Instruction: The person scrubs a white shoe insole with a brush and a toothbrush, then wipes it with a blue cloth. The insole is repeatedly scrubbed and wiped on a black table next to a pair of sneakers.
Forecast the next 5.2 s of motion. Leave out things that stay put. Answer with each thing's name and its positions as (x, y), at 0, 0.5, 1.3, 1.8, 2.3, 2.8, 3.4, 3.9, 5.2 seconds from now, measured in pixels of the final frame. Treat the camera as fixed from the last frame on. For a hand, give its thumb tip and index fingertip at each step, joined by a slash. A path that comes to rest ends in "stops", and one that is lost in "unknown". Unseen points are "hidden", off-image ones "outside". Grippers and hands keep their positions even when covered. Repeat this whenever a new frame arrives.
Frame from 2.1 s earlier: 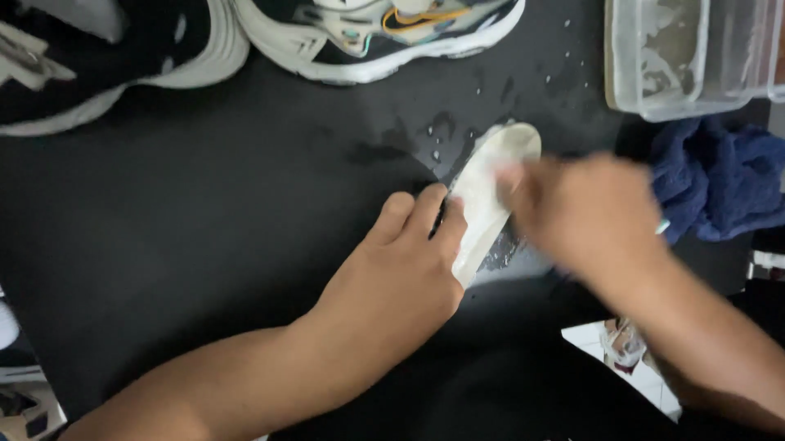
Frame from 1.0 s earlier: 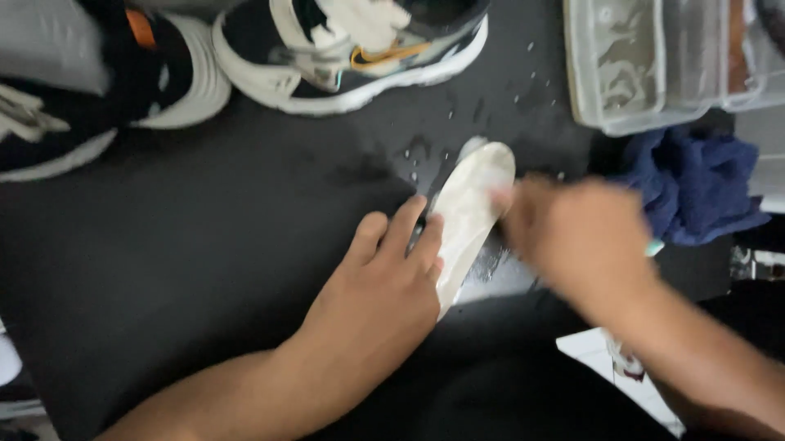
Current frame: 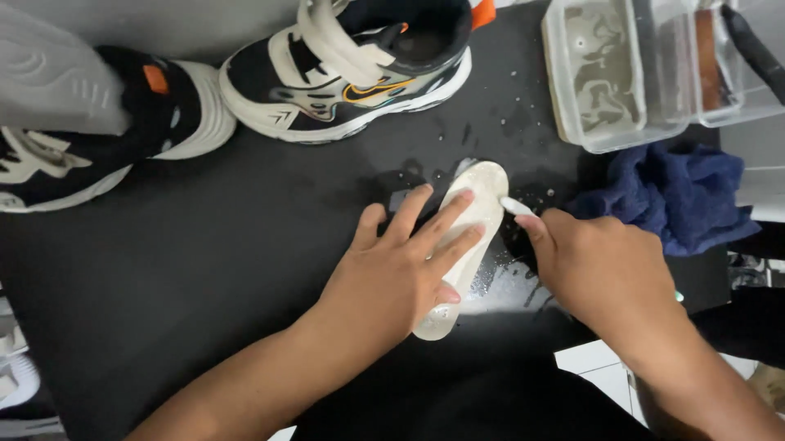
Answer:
white and teal toothbrush: (591, 250) (587, 260) (569, 228) (567, 229) (554, 250) (560, 207) (547, 223) (549, 224) (565, 235)
right hand: (530, 222)/(565, 253) (528, 234)/(562, 261) (513, 194)/(545, 229) (509, 196)/(545, 233) (488, 233)/(528, 253) (508, 170)/(539, 210) (493, 196)/(523, 216) (497, 198)/(519, 216) (505, 208)/(535, 235)

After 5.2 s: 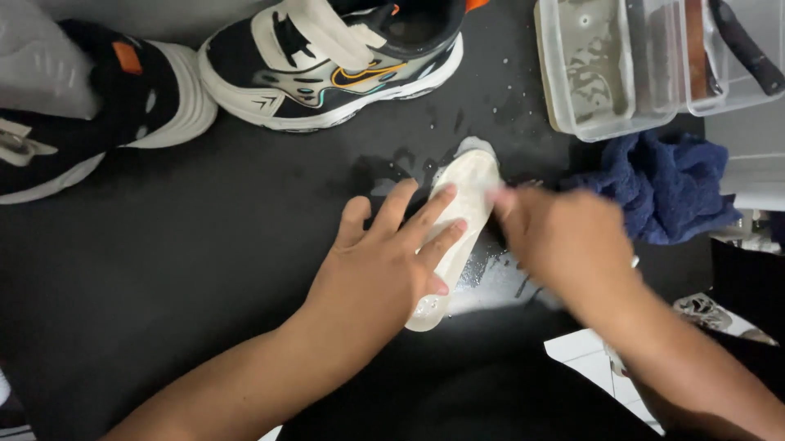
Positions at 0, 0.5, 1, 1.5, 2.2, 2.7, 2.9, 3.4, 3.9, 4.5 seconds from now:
white and teal toothbrush: (554, 224) (558, 258) (531, 254) (510, 266) (531, 285) (545, 230) (545, 217) (540, 216) (535, 223) (560, 215)
left hand: (446, 285)/(457, 223) (436, 293)/(451, 200) (433, 303)/(440, 165) (439, 305)/(436, 164) (434, 301)/(443, 166) (434, 300)/(445, 167) (432, 298)/(447, 174) (435, 264)/(456, 245) (422, 266)/(457, 238) (408, 269)/(425, 227)
right hand: (495, 198)/(525, 225) (488, 250)/(532, 266) (486, 269)/(500, 278) (439, 271)/(478, 283) (464, 287)/(509, 308) (474, 218)/(516, 250) (482, 199)/(526, 235) (466, 192)/(512, 235) (475, 208)/(504, 230) (501, 190)/(545, 225)

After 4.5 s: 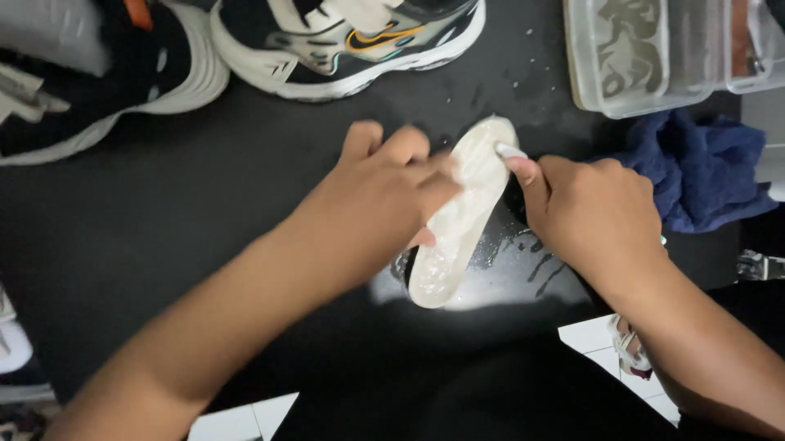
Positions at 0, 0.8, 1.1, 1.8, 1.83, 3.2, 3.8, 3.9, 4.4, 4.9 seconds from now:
white and teal toothbrush: (580, 195) (518, 273) (525, 285) (532, 291) (534, 293) (557, 237) (522, 260) (544, 220) (556, 219) (571, 237)
left hand: (419, 244)/(438, 201) (419, 285)/(460, 162) (415, 286)/(465, 161) (431, 267)/(465, 162) (431, 264)/(465, 162) (416, 254)/(460, 157) (400, 253)/(461, 159) (425, 265)/(462, 155) (424, 271)/(463, 156) (422, 260)/(462, 153)
right hand: (519, 166)/(563, 205) (447, 280)/(488, 288) (453, 289)/(476, 295) (464, 296)/(505, 314) (477, 285)/(508, 307) (491, 221)/(550, 256) (444, 263)/(493, 279) (470, 211)/(512, 234) (476, 205)/(533, 249) (498, 226)/(553, 262)

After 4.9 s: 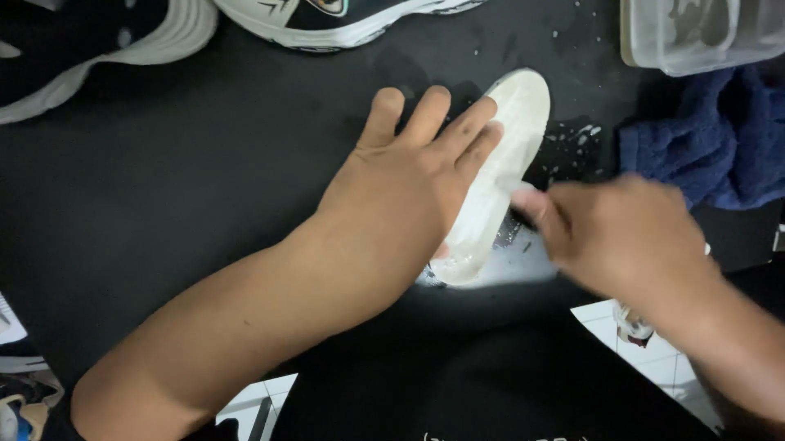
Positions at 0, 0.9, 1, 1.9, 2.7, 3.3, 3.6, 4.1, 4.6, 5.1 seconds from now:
white shoe insole: (493, 179) (492, 180) (492, 181) (491, 171) (496, 172) (484, 177) (491, 178) (484, 179) (499, 206) (510, 183)
white and teal toothbrush: (601, 216) (597, 219) (619, 179) (579, 179) (594, 212) outside outside outside stops
blue cloth: (709, 141) (709, 141) (709, 141) (709, 141) (709, 141) (709, 141) (709, 141) (709, 141) (707, 146) (467, 255)
left hand: (436, 239)/(486, 120) (443, 249)/(488, 124) (441, 248)/(487, 126) (431, 254)/(446, 229) (449, 240)/(455, 228) (414, 252)/(477, 195) (418, 246)/(482, 197) (450, 299)/(453, 261) (444, 290)/(449, 300) (420, 288)/(419, 314)
right hand: (520, 203)/(578, 242) (509, 206)/(557, 245) (546, 150)/(618, 204) (495, 157)/(545, 189) (524, 181)/(566, 217) outside outside outside (681, 167)/(740, 125) (451, 287)/(425, 244)

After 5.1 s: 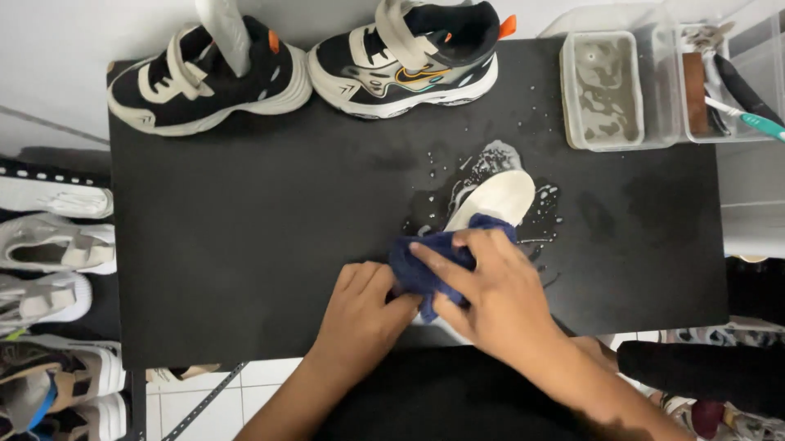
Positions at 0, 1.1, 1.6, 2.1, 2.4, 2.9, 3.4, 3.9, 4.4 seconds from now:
white shoe insole: (481, 211) (466, 234) (423, 221) (412, 211) (393, 209) (387, 210) (374, 206) (385, 213) (424, 215)
blue cloth: (448, 263) (581, 244) (564, 222) (502, 193) (455, 256) (511, 196) (469, 256) (546, 204) (558, 249)
left hand: (410, 288)/(407, 308) (410, 287)/(407, 290) (358, 304)/(343, 296) (334, 296)/(319, 291) (310, 293)/(300, 287) (299, 295)/(286, 291) (282, 301)/(272, 298) (302, 297)/(287, 292) (352, 291)/(335, 283)
right hand: (434, 288)/(416, 248) (624, 248)/(622, 209) (525, 255)/(552, 207) (469, 229)/(464, 193) (399, 311)/(373, 273) (482, 201)/(498, 166) (361, 285)/(350, 274) (502, 237)/(513, 188) (518, 287)/(518, 280)

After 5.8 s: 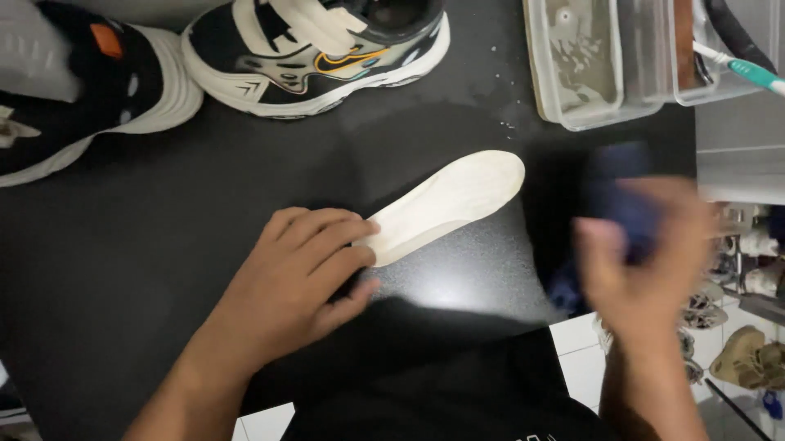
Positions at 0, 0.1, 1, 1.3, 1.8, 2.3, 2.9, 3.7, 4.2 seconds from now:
white shoe insole: (439, 206) (437, 206) (434, 195) (432, 195) (428, 210) (430, 207) (432, 208) (441, 206) (457, 223)
blue cloth: (613, 220) (566, 227) (381, 239) (394, 274) (468, 235) (521, 221) (531, 212) (560, 253) (675, 188)
left hand: (376, 275)/(367, 267) (391, 282)/(373, 252) (336, 247)/(369, 199) (362, 240)/(373, 204) (385, 253)/(371, 210) (389, 248)/(355, 270) (377, 247)/(361, 263) (387, 261)/(367, 264) (408, 301)/(430, 285)
right hand: (593, 214)/(632, 189) (549, 216)/(565, 186) (376, 289)/(354, 250) (393, 269)/(380, 257) (468, 224)/(457, 194) (515, 179)/(520, 148) (528, 200)/(518, 159) (522, 280)/(549, 254) unknown

